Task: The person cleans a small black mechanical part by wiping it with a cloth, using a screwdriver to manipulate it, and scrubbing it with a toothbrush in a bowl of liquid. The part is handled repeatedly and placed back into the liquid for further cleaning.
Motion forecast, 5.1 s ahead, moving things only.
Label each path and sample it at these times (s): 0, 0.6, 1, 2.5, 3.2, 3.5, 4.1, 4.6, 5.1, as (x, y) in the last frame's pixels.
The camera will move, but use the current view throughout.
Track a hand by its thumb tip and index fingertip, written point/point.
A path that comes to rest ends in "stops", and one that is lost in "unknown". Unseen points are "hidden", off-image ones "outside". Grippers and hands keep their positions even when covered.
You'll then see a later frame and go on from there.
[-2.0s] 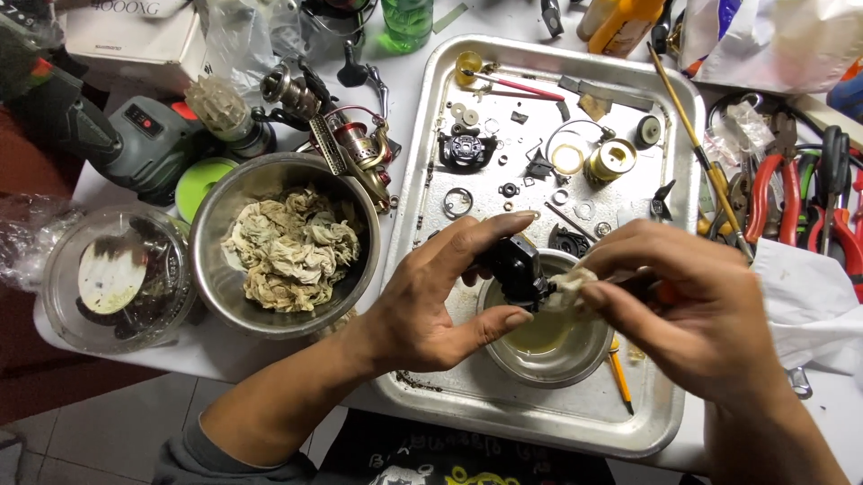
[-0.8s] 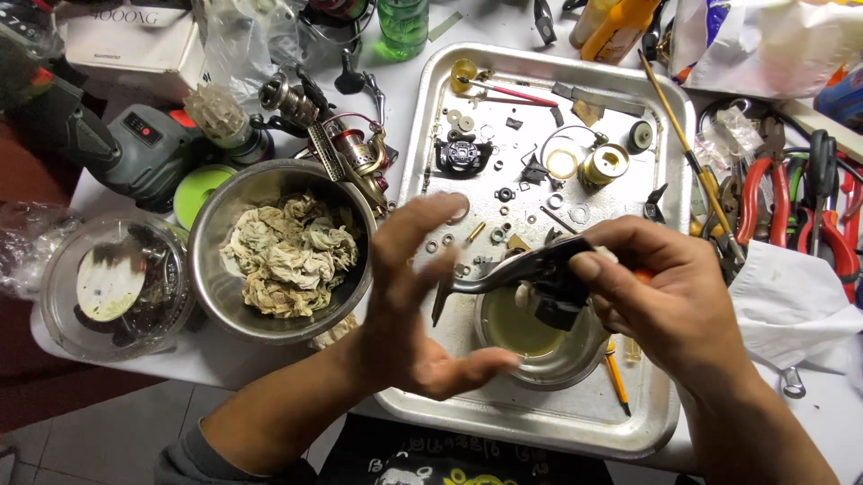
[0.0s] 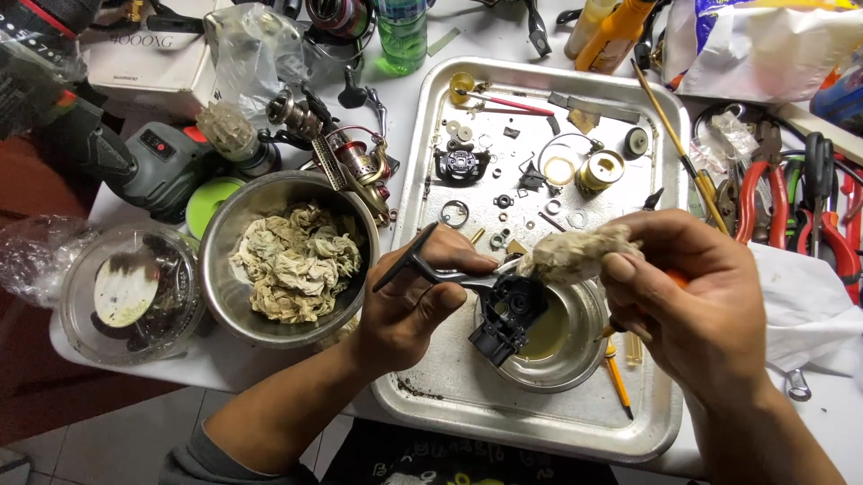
black fishing reel body with foot: (502, 307) (498, 317) (492, 319) (470, 253) (534, 282) (699, 156) (649, 130) (645, 128) (646, 155)
crumpled stained wiping cloth: (576, 253) (569, 289) (536, 296) (432, 390) (406, 387) hidden hidden hidden hidden
black and orange screwdriver: (654, 294) (667, 308) hidden hidden hidden hidden hidden hidden hidden
left hand: (454, 294)/(486, 266) (463, 289)/(497, 278) (473, 289)/(503, 276) (425, 255)/(450, 226) (508, 308)/(516, 236) (513, 299)/(517, 227) (521, 319)/(532, 277) (524, 335)/(527, 298) (522, 340)/(527, 302)
right hand: (611, 261)/(610, 238) (588, 312)/(587, 288) (527, 341)/(519, 316) (453, 408)/(445, 378) (526, 318)/(560, 241) (654, 172)/(702, 154) (636, 118)/(663, 160) (618, 132)/(682, 148) (622, 196)/(644, 180)

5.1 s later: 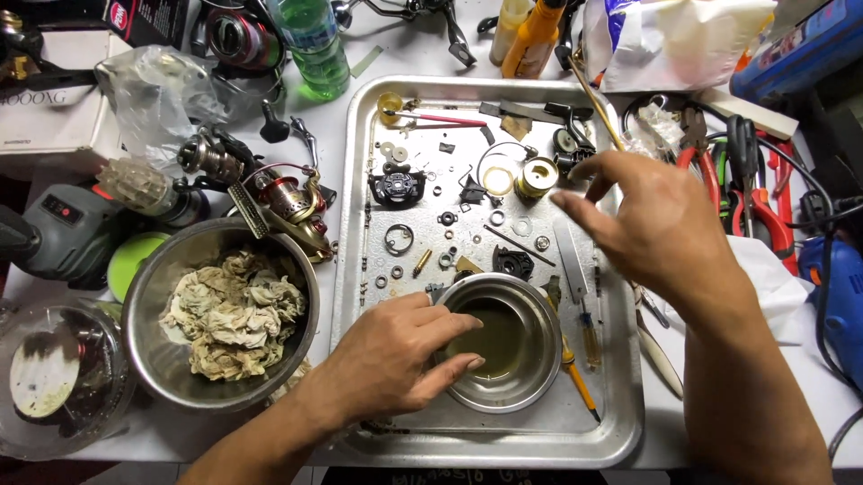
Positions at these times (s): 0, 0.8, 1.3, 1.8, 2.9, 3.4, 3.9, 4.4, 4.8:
black and orange screwdriver: hidden hidden hidden hidden (656, 350) (629, 364) (604, 376) (603, 414) (603, 414)
small black reel side cover: (512, 263) (513, 260) (521, 249) hidden (478, 348) (480, 350) (481, 351) (479, 348) (474, 349)
pink and white toothbrush: (642, 330) (642, 330) (642, 330) (642, 330) (642, 330) (642, 330) (642, 330) (640, 324) (656, 352)
left hand: (474, 363)/(476, 323) (473, 342)/(470, 310) (470, 336)/(467, 308) (461, 325)/(458, 292) (475, 372)/(481, 323) (472, 383)/(472, 352) (467, 374)/(471, 350) (470, 379)/(474, 357) (461, 362)/(467, 335)
right hand: (553, 206)/(574, 185) (525, 277)/(538, 259) (538, 250)/(562, 250) (488, 343)/(496, 344) (668, 333)/(649, 314) (631, 379)/(610, 372) (594, 440)/(581, 431) (651, 355)/(659, 334) (686, 383)/(677, 360)

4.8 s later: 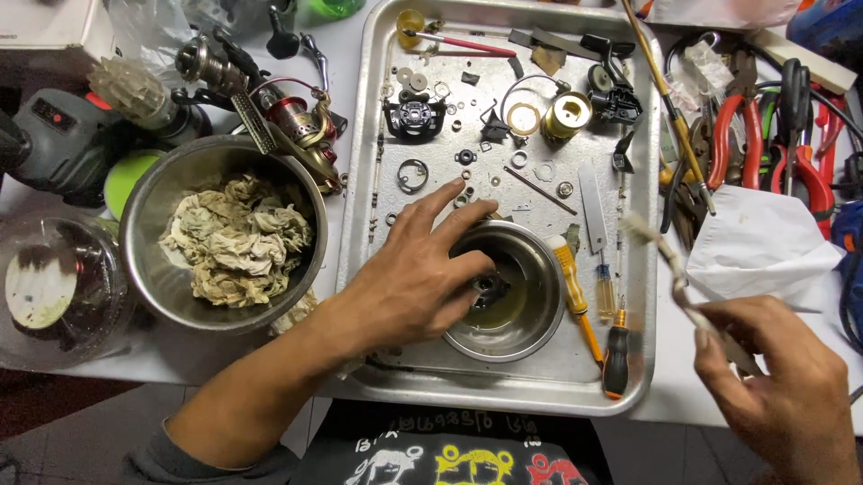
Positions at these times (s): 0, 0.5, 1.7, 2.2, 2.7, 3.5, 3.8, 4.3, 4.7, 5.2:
small black reel side cover: (488, 288) (480, 284) (479, 289) (482, 287) (489, 276) (487, 277) (491, 275) (487, 276) (480, 278) (478, 274)
pink and white toothbrush: (685, 296) (589, 305) (587, 278) (572, 295) (584, 272) (592, 275) (574, 255) (564, 249) (570, 245) (561, 259)
left hand: (473, 301)/(482, 274) (477, 293)/(457, 283) (470, 291)/(455, 289) (472, 289)/(456, 285) (481, 304)/(458, 277) (475, 303)/(448, 286) (474, 297)/(455, 274) (458, 290)/(458, 262) (455, 294)/(453, 263) (457, 292)/(449, 265)
right hand: (706, 335)/(699, 312) (625, 321)/(616, 307) (626, 284)/(613, 268) (605, 305)/(592, 289) (617, 286)/(609, 266) (630, 269)/(610, 260) (615, 255)/(591, 242) (604, 251)/(576, 233) (612, 239)/(586, 225) (598, 262)/(569, 242)

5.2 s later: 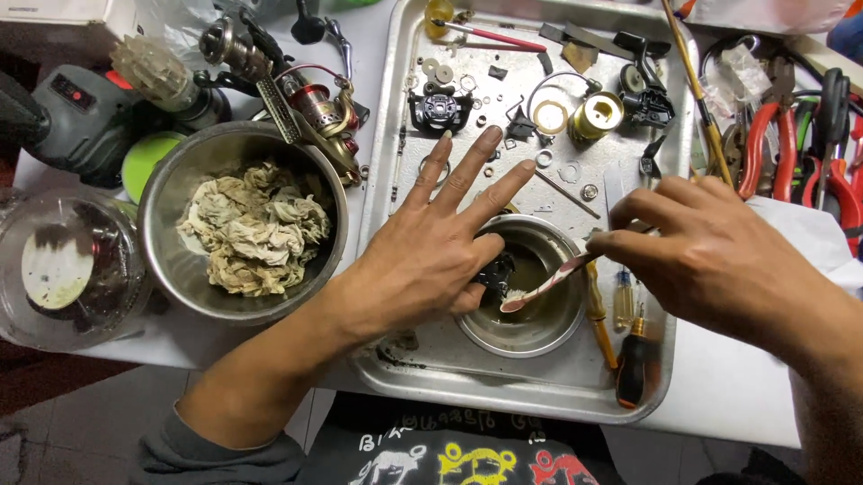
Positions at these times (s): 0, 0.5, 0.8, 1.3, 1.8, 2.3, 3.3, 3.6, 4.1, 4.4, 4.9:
small black reel side cover: (495, 273) (502, 280) (498, 283) (500, 287) (498, 287) (507, 287) (505, 279) (499, 264) (502, 269) (502, 271) (511, 285)
pink and white toothbrush: (580, 261) (580, 264) (586, 240) (603, 241) (594, 242) (591, 239) (594, 257) (588, 259) (587, 269) (587, 278) (610, 246)
left hand: (473, 290)/(466, 262) (479, 297)/(474, 265) (479, 309)/(476, 268) (478, 308)/(480, 268) (480, 308)/(484, 267) (486, 304)/(491, 265) (485, 297)/(494, 255) (485, 277)/(482, 244) (489, 287)/(480, 247) (488, 289)/(477, 250) (494, 305)/(502, 260)
right hand: (619, 266)/(590, 244) (628, 252)/(596, 246) (637, 236)/(611, 217) (654, 245)/(633, 222) (644, 241)/(622, 224) (641, 236)/(613, 222) (639, 252)/(612, 243) (626, 256)/(606, 241) (625, 271)/(604, 252) (616, 282)/(600, 268) (665, 248)/(645, 224)

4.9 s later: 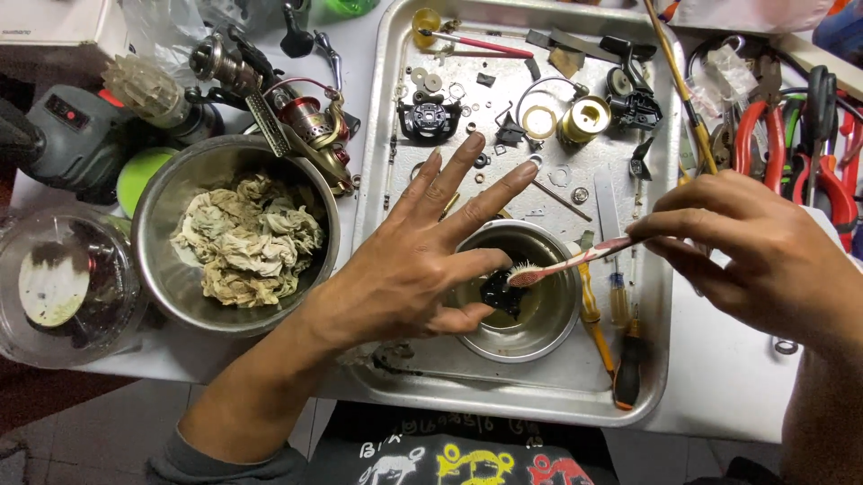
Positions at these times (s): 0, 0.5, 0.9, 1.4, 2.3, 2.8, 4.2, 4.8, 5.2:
pink and white toothbrush: (600, 251) (599, 246) (595, 241) (592, 250) (608, 262) (597, 267) (589, 272) (571, 269) (587, 281)
left hand: (487, 312)/(493, 267) (490, 310)/(491, 272) (492, 310)/(496, 268) (494, 305)/(500, 265) (495, 295)/(500, 254) (494, 297)/(498, 254) (497, 303)/(501, 257) (498, 303)/(498, 259) (505, 302)/(500, 252)
right hand: (654, 252)/(633, 229) (643, 247)/(621, 227) (635, 241)/(616, 220) (633, 254)/(605, 237) (649, 265)/(623, 248) (640, 260)/(612, 249) (637, 264)/(610, 248) (612, 260)/(583, 251) (636, 277)/(609, 260)

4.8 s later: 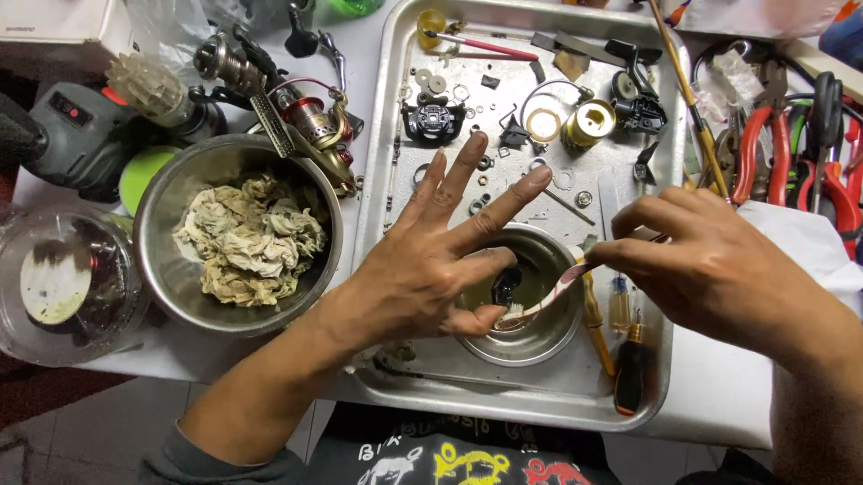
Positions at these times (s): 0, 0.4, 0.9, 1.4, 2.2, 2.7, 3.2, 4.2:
small black reel side cover: (506, 284) (507, 280) (516, 289) (514, 285) (529, 284) (512, 278) (515, 301) (505, 301)
pink and white toothbrush: (574, 273) (591, 286) (611, 263) (644, 249) (576, 220) (612, 235) (601, 262) (613, 257)
left hand: (501, 306)/(502, 263) (509, 306)/(503, 255) (512, 315)/(514, 262) (511, 310)/(513, 258) (528, 322)/(521, 233) (507, 324)/(523, 244) (507, 347)/(525, 275) (496, 340)/(522, 272)
right hand: (616, 264)/(587, 255) (641, 282)/(613, 265) (650, 271)/(624, 252) (689, 258)/(673, 236) (551, 279)/(558, 294) (630, 246)/(620, 262) (617, 262)/(621, 259) (630, 260)/(642, 251)

